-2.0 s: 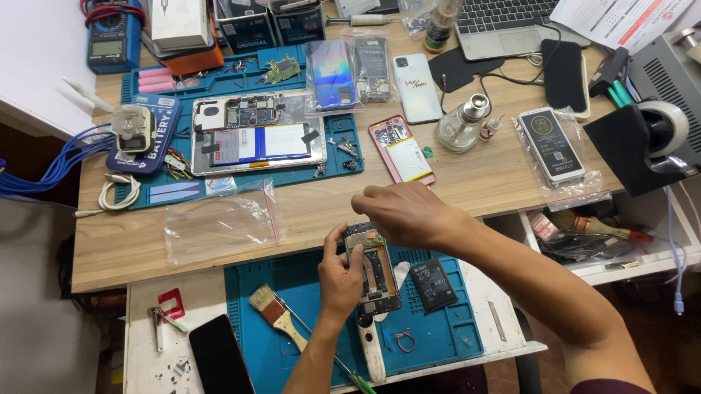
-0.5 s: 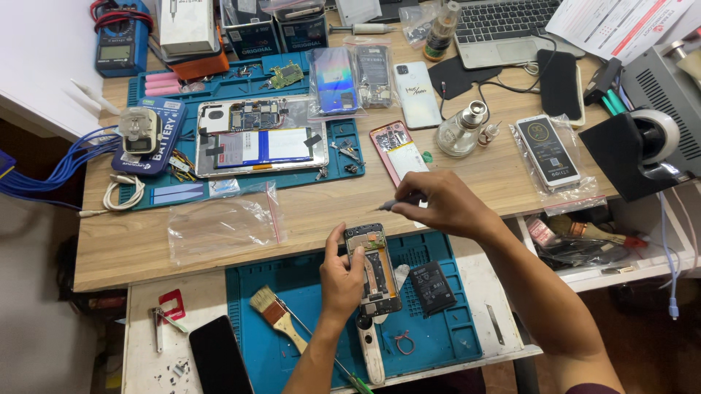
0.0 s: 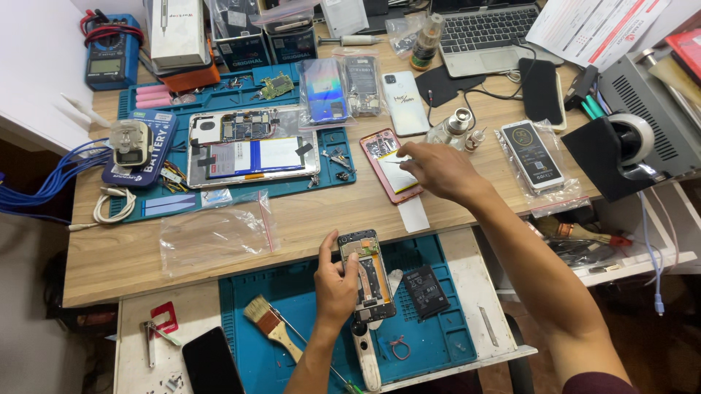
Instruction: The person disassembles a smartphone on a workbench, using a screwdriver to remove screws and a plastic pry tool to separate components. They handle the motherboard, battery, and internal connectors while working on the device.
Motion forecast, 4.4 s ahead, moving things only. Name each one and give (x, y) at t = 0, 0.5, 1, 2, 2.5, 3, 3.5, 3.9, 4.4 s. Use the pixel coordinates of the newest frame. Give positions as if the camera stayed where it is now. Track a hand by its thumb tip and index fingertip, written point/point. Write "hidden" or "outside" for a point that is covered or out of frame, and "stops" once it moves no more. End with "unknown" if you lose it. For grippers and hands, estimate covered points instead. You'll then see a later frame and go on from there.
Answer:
small gray precision screwdriver: (388, 192) (383, 178) (379, 166) hidden hidden hidden hidden hidden hidden
small black motherboard cover: (356, 236) (357, 235) (355, 237) (348, 238) (344, 240) (344, 237) (350, 226) (353, 227) (386, 162)
right hand: (407, 165)/(401, 157) (400, 146)/(392, 148) (374, 172)/(372, 162) (372, 237)/(368, 231) (365, 244)/(360, 236) (361, 239)/(355, 231) (366, 221)/(354, 214) (367, 225)/(358, 218) (393, 173)/(394, 166)

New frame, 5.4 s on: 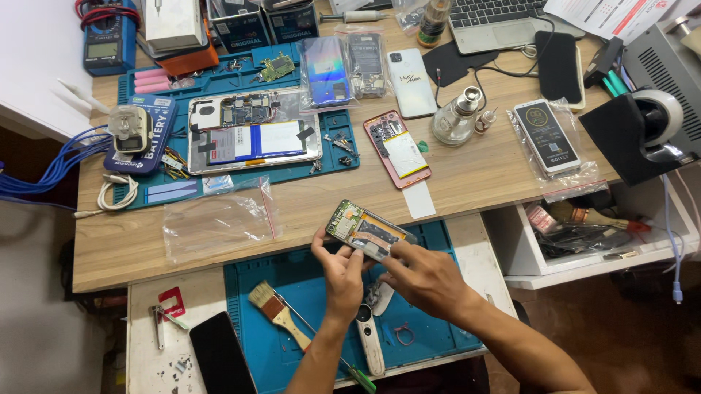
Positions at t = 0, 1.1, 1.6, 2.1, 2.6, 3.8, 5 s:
opened smartphone with exposed board: (368, 233) (352, 211) (340, 208) stops
small gray precision screwdriver: hidden (440, 214) (423, 223) (395, 216) (391, 213) (390, 203) hidden
left hand: (359, 252)/(324, 225) (380, 237)/(378, 213) (366, 231)/(364, 211) (366, 233)/(364, 211) stops
right hand: (385, 270)/(386, 263) (439, 221)/(431, 204) (424, 227)/(414, 217) (390, 220)/(391, 213) (388, 218)/(387, 212) (387, 207)/(386, 207) (375, 208)/(369, 209)

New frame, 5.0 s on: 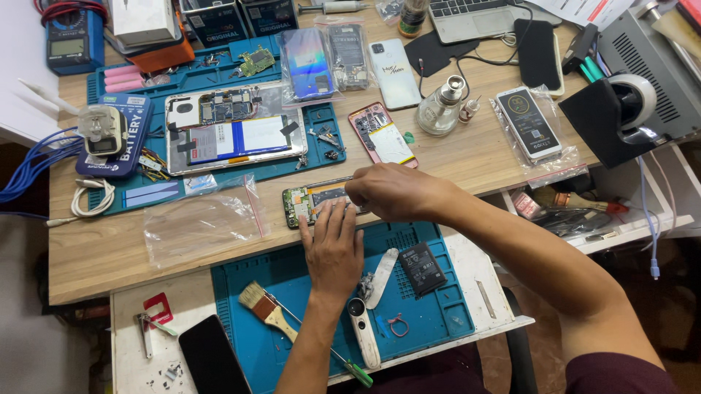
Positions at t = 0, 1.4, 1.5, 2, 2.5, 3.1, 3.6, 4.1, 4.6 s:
right hand: (365, 202)/(359, 203) (360, 208)/(352, 190) (363, 200)/(354, 192) (364, 196)/(353, 184) (367, 201)/(353, 184) (374, 208)/(352, 186) (376, 210)/(358, 188) (369, 213)/(362, 186) (374, 209)/(363, 190)

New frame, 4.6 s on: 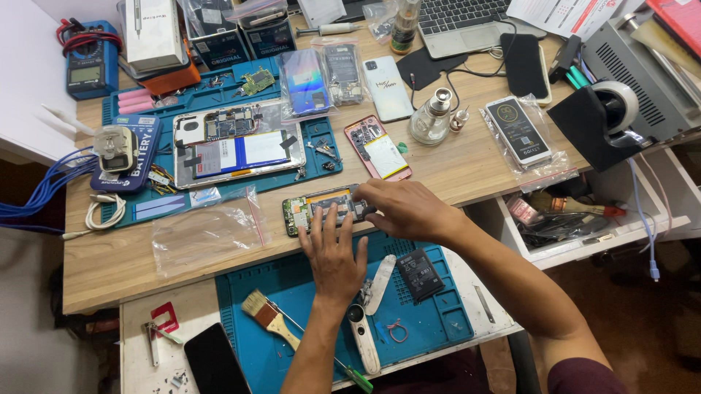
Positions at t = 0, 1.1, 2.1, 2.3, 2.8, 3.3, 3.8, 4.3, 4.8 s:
left hand: (364, 237)/(352, 215) (363, 227)/(351, 213) (353, 222)/(351, 223) stops
right hand: (368, 216)/(357, 198) (373, 212)/(373, 207) (379, 210)/(379, 206) (379, 209)/(379, 206) (367, 209)/(366, 212) (363, 216)/(357, 200) (369, 216)/(360, 201) (370, 211)/(356, 193) (372, 210)/(362, 191)

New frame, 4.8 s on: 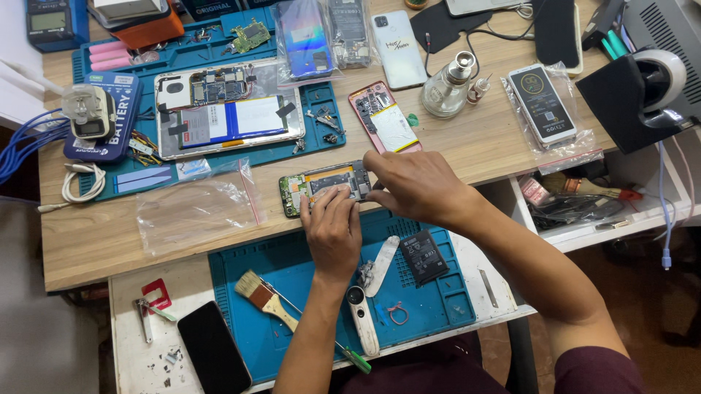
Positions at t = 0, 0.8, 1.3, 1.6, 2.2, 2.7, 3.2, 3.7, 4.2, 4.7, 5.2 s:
small gray precision screwdriver: (377, 187) (381, 187) (383, 187) (387, 185) (397, 180) (426, 152) (445, 122) (427, 146) (390, 172) (384, 170) (378, 169)
left hand: (356, 202)/(355, 203) (357, 203)/(356, 204) (360, 197)/(356, 197) (357, 192)/(355, 192) (358, 188)/(362, 183) (384, 155)/(384, 147) (376, 103)/(372, 101) (367, 103)/(370, 90) (353, 202)/(342, 162) stops
right hand: (379, 191)/(369, 169) (380, 186)/(369, 173) (386, 191)/(370, 173) (383, 196)/(372, 171) (394, 185)/(394, 176) (425, 156)/(427, 145) (441, 125)/(447, 115) (421, 148)/(423, 138) (384, 173)/(384, 166) (380, 170)/(373, 171) (380, 170)/(380, 168)

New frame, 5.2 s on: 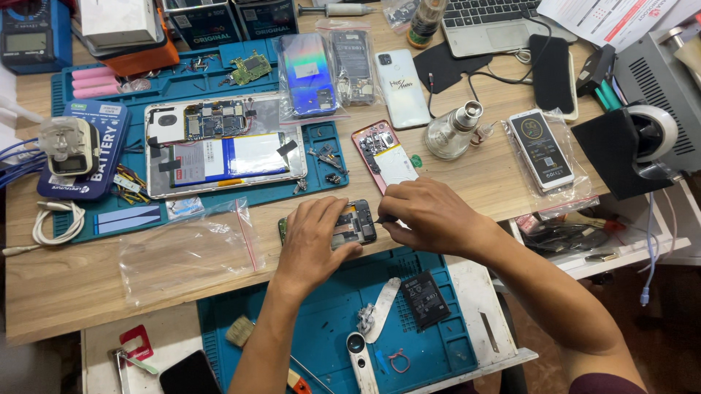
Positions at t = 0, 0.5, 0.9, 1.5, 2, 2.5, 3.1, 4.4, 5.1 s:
left hand: (355, 248)/(345, 202) (354, 247)/(346, 202) (354, 247)/(345, 202) (355, 246)/(344, 201) (355, 247)/(344, 202) (356, 246)/(345, 201) (362, 242)/(345, 199) (349, 228)/(342, 230) (350, 227)/(343, 229)
right hand: (388, 221)/(388, 219) (384, 219)/(372, 217) (381, 214)/(383, 211) (382, 218)/(359, 208) (389, 221)/(363, 202) (388, 220)/(364, 202) (389, 220)/(377, 211) (387, 212)/(384, 208) (379, 210)/(357, 194)

